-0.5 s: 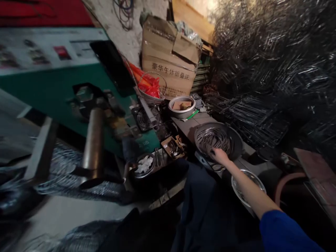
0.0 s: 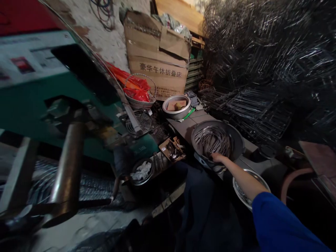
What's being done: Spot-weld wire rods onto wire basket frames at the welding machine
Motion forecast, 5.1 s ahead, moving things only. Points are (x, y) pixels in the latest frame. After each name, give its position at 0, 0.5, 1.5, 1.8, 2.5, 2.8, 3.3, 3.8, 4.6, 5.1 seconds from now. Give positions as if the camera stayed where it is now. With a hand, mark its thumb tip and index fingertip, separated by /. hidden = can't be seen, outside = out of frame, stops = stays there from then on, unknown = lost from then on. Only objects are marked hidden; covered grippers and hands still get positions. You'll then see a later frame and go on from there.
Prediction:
wire basket frame: hidden (145, 239) outside outside (95, 241) (95, 235) (96, 228) (97, 221) (99, 218) (115, 212)
curved wire rods: hidden (216, 143) (136, 216) (132, 219) (124, 215) (124, 210) (126, 200) (128, 194) (128, 194) hidden
right hand: (209, 160)/(210, 158) (219, 145)/(217, 143) (139, 207)/(160, 199) (135, 206)/(155, 198) (127, 201)/(147, 192) (127, 197)/(146, 189) (129, 188)/(146, 181) (131, 183)/(148, 176) (130, 181)/(147, 176) (186, 148)/(186, 146)

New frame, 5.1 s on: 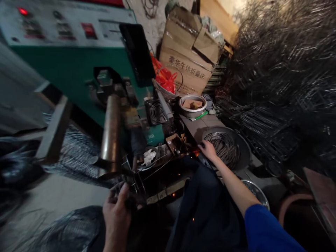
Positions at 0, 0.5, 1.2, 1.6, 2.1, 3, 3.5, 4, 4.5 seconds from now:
wire basket frame: (134, 186) (133, 189) (124, 199) (119, 203) (126, 200) (128, 194) (133, 219) (146, 227) (133, 223)
curved wire rods: hidden hidden (154, 183) (145, 190) (147, 187) hidden hidden hidden hidden
curved wire rods: hidden hidden (164, 160) (142, 180) (145, 174) (149, 170) hidden hidden hidden
left hand: (128, 183)/(124, 183) (131, 184)/(125, 186) (123, 207)/(120, 205) (118, 214)/(117, 211) (123, 206)/(123, 204) (123, 199)/(123, 199) outside/(122, 227) outside/(140, 236) (130, 245)/(129, 224)
right hand: (198, 146)/(198, 144) (213, 158)/(216, 157) (177, 153)/(188, 156) (152, 170)/(167, 168) (154, 165)/(170, 162) (154, 160)/(169, 159) (173, 176)/(178, 177) (177, 196)/(180, 195) (165, 185)/(175, 187)

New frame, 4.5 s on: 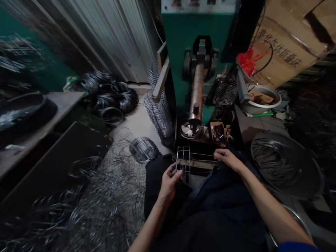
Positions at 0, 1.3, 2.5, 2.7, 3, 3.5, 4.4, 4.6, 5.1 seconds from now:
wire basket frame: (185, 162) (188, 142) (189, 142) (190, 140) (190, 141) (217, 198) (204, 191) (203, 191) (202, 188)
left hand: (184, 171)/(180, 162) (189, 149)/(184, 142) (186, 140)/(182, 138) (186, 138)/(183, 136) (186, 139)/(184, 137) (190, 193)/(188, 194) (187, 153)/(191, 151) (186, 149)/(189, 148) (183, 142)/(186, 142)
right hand: (214, 154)/(217, 161) (210, 130)/(220, 135) (208, 131)/(213, 136) (209, 130)/(214, 135) (211, 132)/(214, 134) (220, 158)/(219, 162) (212, 153)/(207, 147) (211, 149)/(206, 144) (210, 143)/(204, 137)

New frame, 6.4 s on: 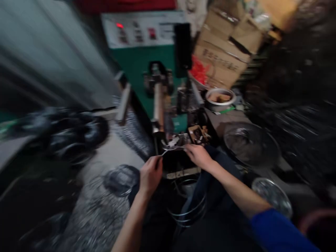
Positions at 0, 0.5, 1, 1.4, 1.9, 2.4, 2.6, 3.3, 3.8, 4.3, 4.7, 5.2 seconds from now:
wire basket frame: (186, 200) (195, 187) (196, 190) (196, 193) (192, 201) (195, 207) (195, 205) (202, 194) (193, 198) (191, 198) (192, 202) (191, 199)
metal pliers: hidden (243, 169) (237, 170) (229, 172) (200, 174) (206, 181) (209, 179) hidden hidden hidden hidden hidden
left hand: (163, 160)/(165, 159) (185, 168)/(180, 171) (185, 166)/(180, 171) (186, 168)/(183, 175) (184, 170)/(184, 177) (188, 175)/(189, 183) (189, 175)/(190, 184) (192, 177)/(187, 169) (174, 161)/(174, 159) (170, 172)/(171, 170) (171, 169)/(173, 170) (165, 161)/(165, 168)
right hand: (186, 152)/(182, 151) (240, 165)/(241, 166) unknown

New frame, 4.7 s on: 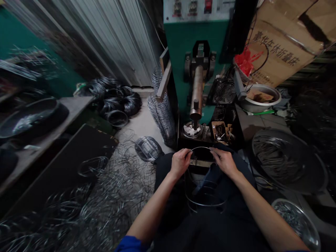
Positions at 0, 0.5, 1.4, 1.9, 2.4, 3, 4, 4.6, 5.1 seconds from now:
wire basket frame: (205, 188) (205, 184) (204, 178) (205, 177) (205, 177) (199, 171) (203, 160) (197, 157) (181, 149)
left hand: (191, 152)/(192, 154) (188, 143)/(187, 149) (185, 136)/(185, 141) (185, 136)/(186, 140) (185, 137)/(186, 140) (173, 173)/(178, 174) (202, 171)/(192, 165) (201, 168)/(190, 164) (188, 163)/(178, 160)
right hand: (211, 153)/(207, 149) (208, 143)/(204, 140) (205, 133)/(202, 134) (205, 133)/(202, 133) (206, 133)/(203, 132) (210, 139)/(208, 143) unknown

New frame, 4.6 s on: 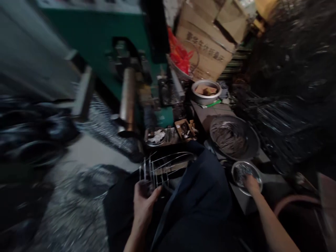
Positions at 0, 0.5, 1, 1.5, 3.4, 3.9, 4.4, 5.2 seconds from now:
wire basket frame: (156, 173) (131, 172) (124, 176) (126, 168) (143, 209) (141, 204) (141, 200) (138, 183)
small metal piece: hidden (230, 159) (150, 152) (146, 148) hidden hidden hidden hidden
left hand: (160, 185)/(150, 184) (143, 187)/(131, 188) (137, 187)/(124, 187) (137, 181)/(124, 181) (141, 231)/(135, 198) (140, 227)/(145, 207) (131, 200)/(135, 188) (133, 187)/(139, 180)
right hand: (242, 177)/(243, 180) (227, 161)/(229, 159) (153, 157)/(148, 158) (152, 154)/(143, 154) unknown

